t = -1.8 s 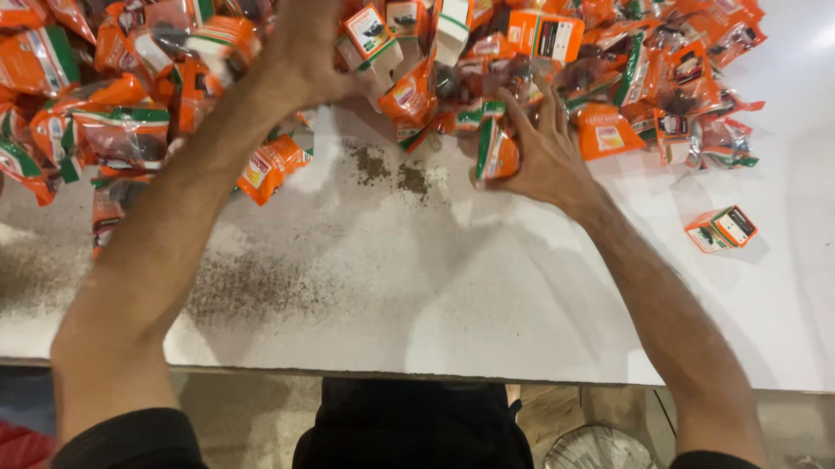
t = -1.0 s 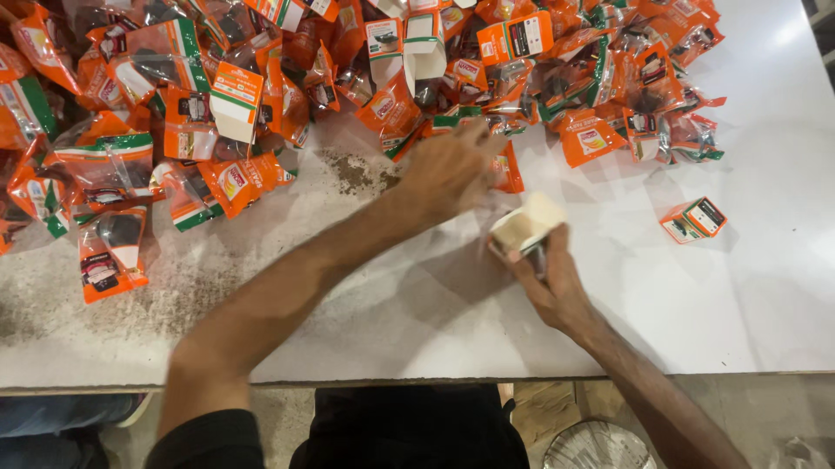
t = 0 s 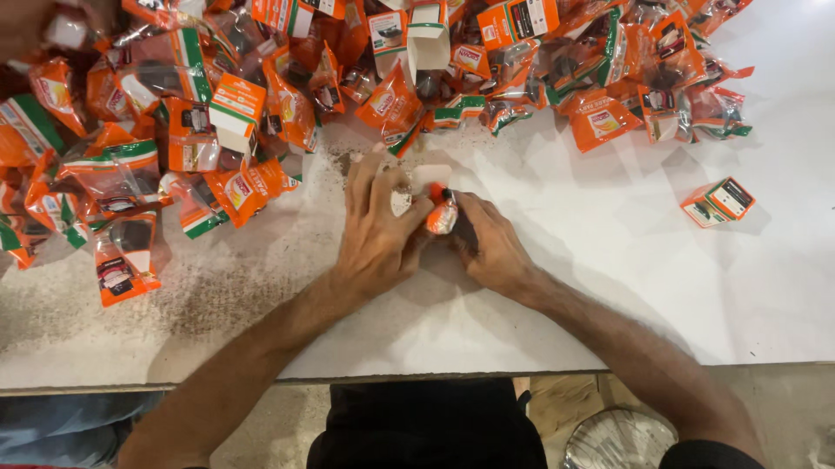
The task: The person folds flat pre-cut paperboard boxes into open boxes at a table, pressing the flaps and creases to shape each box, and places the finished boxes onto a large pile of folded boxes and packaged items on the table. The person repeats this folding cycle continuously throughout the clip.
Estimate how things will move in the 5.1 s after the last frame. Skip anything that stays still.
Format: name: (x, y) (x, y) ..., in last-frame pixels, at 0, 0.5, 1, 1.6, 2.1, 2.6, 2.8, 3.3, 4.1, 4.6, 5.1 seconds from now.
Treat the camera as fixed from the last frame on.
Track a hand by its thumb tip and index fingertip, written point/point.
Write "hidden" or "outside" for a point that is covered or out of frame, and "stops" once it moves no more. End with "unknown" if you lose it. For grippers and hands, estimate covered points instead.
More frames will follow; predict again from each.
orange paperboard box: (441, 212) (432, 209) (428, 215) (436, 217) (441, 221) (439, 223) (479, 184) (574, 141) stops
orange paperboard box: (236, 112) (236, 112) (236, 112) (236, 112) (236, 112) (236, 112) (236, 112) (252, 143) (446, 210) (469, 225) (460, 219)
orange and clear plastic packet: (391, 107) (391, 107) (391, 107) (391, 107) (391, 107) (391, 107) (391, 107) (391, 107) (394, 119) (428, 211) (432, 233)
left hand: (429, 231)/(430, 204) (423, 205)/(426, 190) (419, 203)/(427, 206) (431, 238)/(436, 218) (424, 250)/(433, 233) (427, 251)/(436, 233) (388, 209)/(375, 187) (298, 156)/(253, 116) (401, 157)/(418, 112) (425, 221)/(427, 210) (435, 250)/(433, 250)
right hand: (455, 242)/(453, 193) (449, 244)/(456, 189) (450, 243)/(435, 207) (453, 247)/(461, 203) (449, 247)/(444, 232) (453, 252)/(453, 238) (479, 219)/(481, 199) (442, 241)/(453, 188) (461, 225)/(480, 169) (450, 232)/(457, 195) (449, 245)/(455, 186)

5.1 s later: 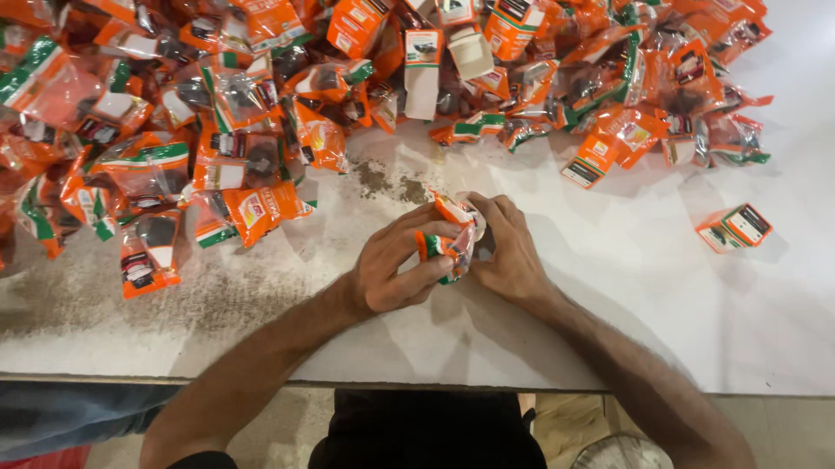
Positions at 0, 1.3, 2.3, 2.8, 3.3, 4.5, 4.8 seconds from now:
orange paperboard box: (475, 229) (456, 218) (463, 220) (475, 219) (692, 130) stops
orange paperboard box: (421, 55) (421, 55) (421, 55) (421, 55) (507, 171) (491, 229) (487, 226)
orange and clear plastic packet: (449, 240) (452, 213) hidden hidden hidden hidden hidden
orange and clear plastic packet: (470, 128) (470, 128) (470, 128) (470, 128) (470, 128) (466, 221) (462, 208)
left hand: (449, 258)/(447, 258) (448, 225)/(456, 207) (457, 239)/(458, 223) (450, 234)/(452, 215) (465, 167)/(477, 153) (448, 233)/(464, 208) (473, 232)/(470, 208)
right hand: (461, 255)/(470, 197) (464, 250)/(463, 212) (462, 246)/(489, 206) (483, 231)/(492, 196) (511, 220)/(524, 164) (471, 244)/(478, 202) (460, 242)/(473, 209)

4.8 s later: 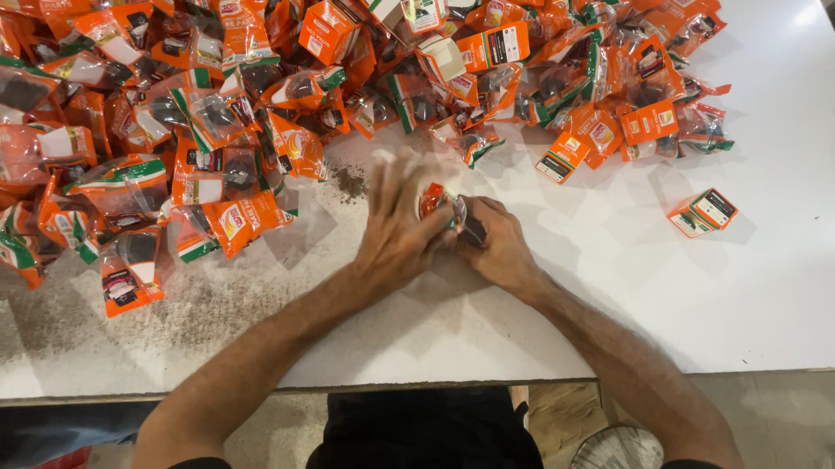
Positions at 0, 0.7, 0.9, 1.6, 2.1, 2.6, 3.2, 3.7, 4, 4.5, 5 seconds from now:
orange paperboard box: (463, 224) (435, 215) (437, 212) (442, 216) (445, 217) (446, 215) (636, 168) stops
orange paperboard box: (441, 59) (441, 59) (441, 59) (441, 59) (441, 59) (441, 59) (447, 55) (523, 429) hidden hidden hidden
orange paperboard box: hidden hidden hidden hidden hidden hidden hidden (444, 53) (444, 53) (434, 50) (457, 224)
orange and clear plastic packet: (468, 139) (468, 139) (468, 139) (468, 139) (468, 139) (468, 139) (468, 139) (483, 139) (487, 154) (426, 218) (437, 199)
left hand: (453, 232)/(448, 208) (446, 204)/(430, 184) (446, 203)/(426, 194) (440, 210)/(440, 191) (436, 232)/(440, 214) (430, 241)/(442, 224) (435, 99)/(443, 68) (489, 148)/(501, 127) (451, 193)/(494, 164) (421, 236)/(441, 212) (437, 233)/(451, 209)
right hand: (441, 242)/(452, 209) (440, 248)/(458, 195) (439, 244)/(462, 185) (449, 242)/(453, 205) (445, 242)/(466, 201) (451, 238)/(463, 175) (513, 189)/(557, 131) (503, 201)/(496, 171) (512, 185)/(521, 152) (439, 69)/outside (466, 229)/(460, 153)

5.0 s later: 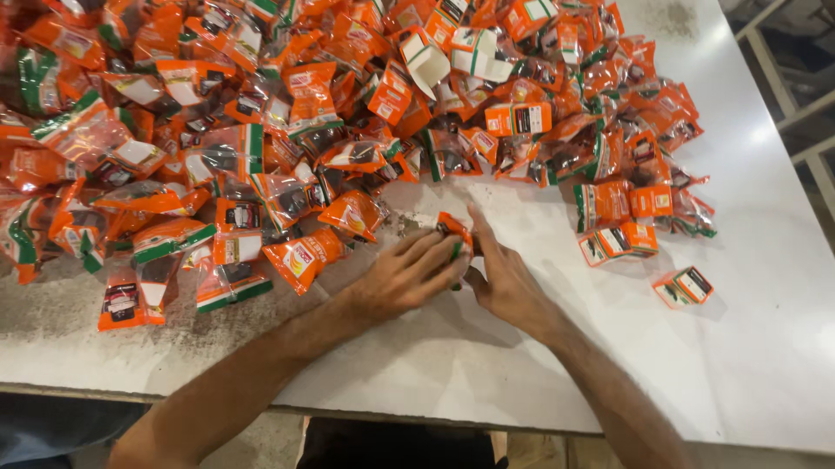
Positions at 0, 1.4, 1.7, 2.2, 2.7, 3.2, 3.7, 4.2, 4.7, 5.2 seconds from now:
orange paperboard box: (463, 267) (434, 247) (436, 247) (439, 248) (449, 257) (521, 206) (565, 191) stops
orange paperboard box: (424, 61) (424, 61) (424, 61) (424, 61) (424, 61) (424, 61) (424, 61) (502, 243) (463, 254) (474, 260)
orange and clear plastic packet: (453, 241) (436, 244) hidden hidden hidden hidden hidden hidden hidden hidden
orange and clear plastic packet: (352, 215) (352, 215) (352, 215) (352, 215) (352, 215) (352, 215) (352, 215) (352, 215) (409, 210) (452, 247)
left hand: (447, 272)/(465, 252) (426, 233)/(437, 231) (438, 235)/(443, 225) (438, 262)/(443, 244) (431, 269)/(436, 262) (432, 248)/(440, 220) (416, 112)/(378, 64) (451, 257)/(443, 237) (405, 233)/(404, 208) (446, 270)/(449, 239)
right hand: (470, 274)/(475, 203) (448, 276)/(444, 236) (443, 270)/(449, 236) (445, 272)/(462, 239) (444, 277)/(462, 235) (493, 236)/(523, 191) (454, 255)/(480, 208) (479, 248)/(476, 218) (446, 280)/(453, 241) (440, 280)/(449, 238)

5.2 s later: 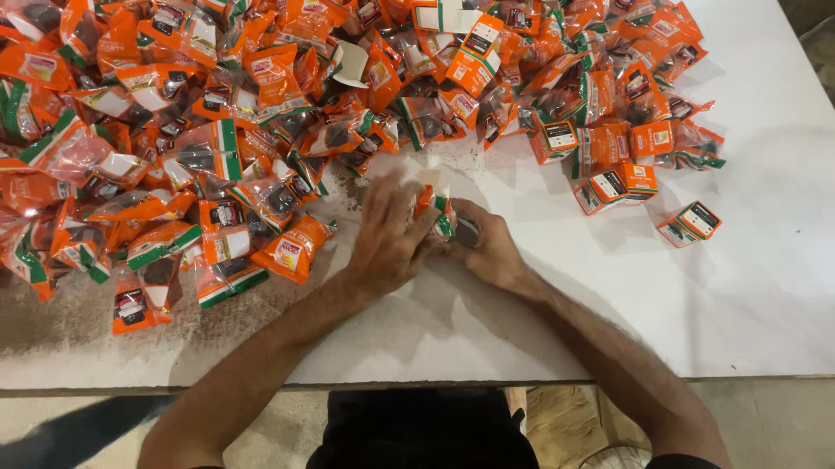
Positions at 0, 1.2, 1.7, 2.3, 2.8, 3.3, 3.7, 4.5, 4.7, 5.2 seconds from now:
orange paperboard box: (624, 181) (624, 181) (624, 181) (624, 181) (624, 181) (624, 181) (624, 181) (682, 158) (675, 165) (675, 165)
orange paperboard box: (450, 224) (433, 225) (429, 221) (429, 220) (430, 220) (430, 223) (436, 232) (720, 190) (767, 188) (767, 188)
left hand: (439, 238)/(437, 207) (426, 212)/(422, 215) (437, 242)/(441, 214) (427, 242)/(437, 227) (441, 239)/(442, 225) (429, 244)/(441, 231) (435, 246)/(439, 224) (410, 224)/(408, 194) (411, 234)/(410, 185) (396, 298)/(378, 253)
right hand: (437, 249)/(441, 206) (438, 248)/(439, 215) (443, 245)/(462, 212) (443, 246)/(459, 208) (446, 243)/(456, 208) (444, 244)/(456, 207) (448, 255)/(439, 204) (657, 205)/(682, 170) (591, 220)/(620, 177) (476, 248)/(480, 224)

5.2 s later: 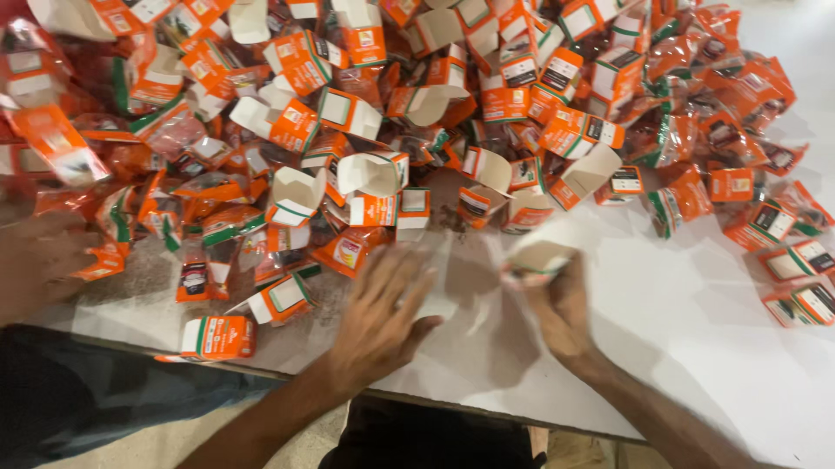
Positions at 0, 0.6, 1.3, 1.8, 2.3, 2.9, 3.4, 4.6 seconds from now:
orange paperboard box: (539, 258) (558, 76) outside hidden hidden hidden hidden hidden
orange paperboard box: hidden hidden (516, 266) (516, 266) (437, 302) (481, 271) (478, 274) (480, 266)
orange and clear plastic packet: hidden hidden (412, 225) (412, 225) (412, 225) (412, 225) (430, 227) (475, 261)
left hand: (439, 315)/(429, 267) (428, 135)/(422, 72) unknown
right hand: (527, 278)/(534, 254) (533, 79)/(560, 101) (394, 59)/outside (420, 63)/(442, 28) (458, 321)/(442, 278) (485, 287)/(497, 242) (487, 292)/(486, 252) (483, 296)/(491, 248)

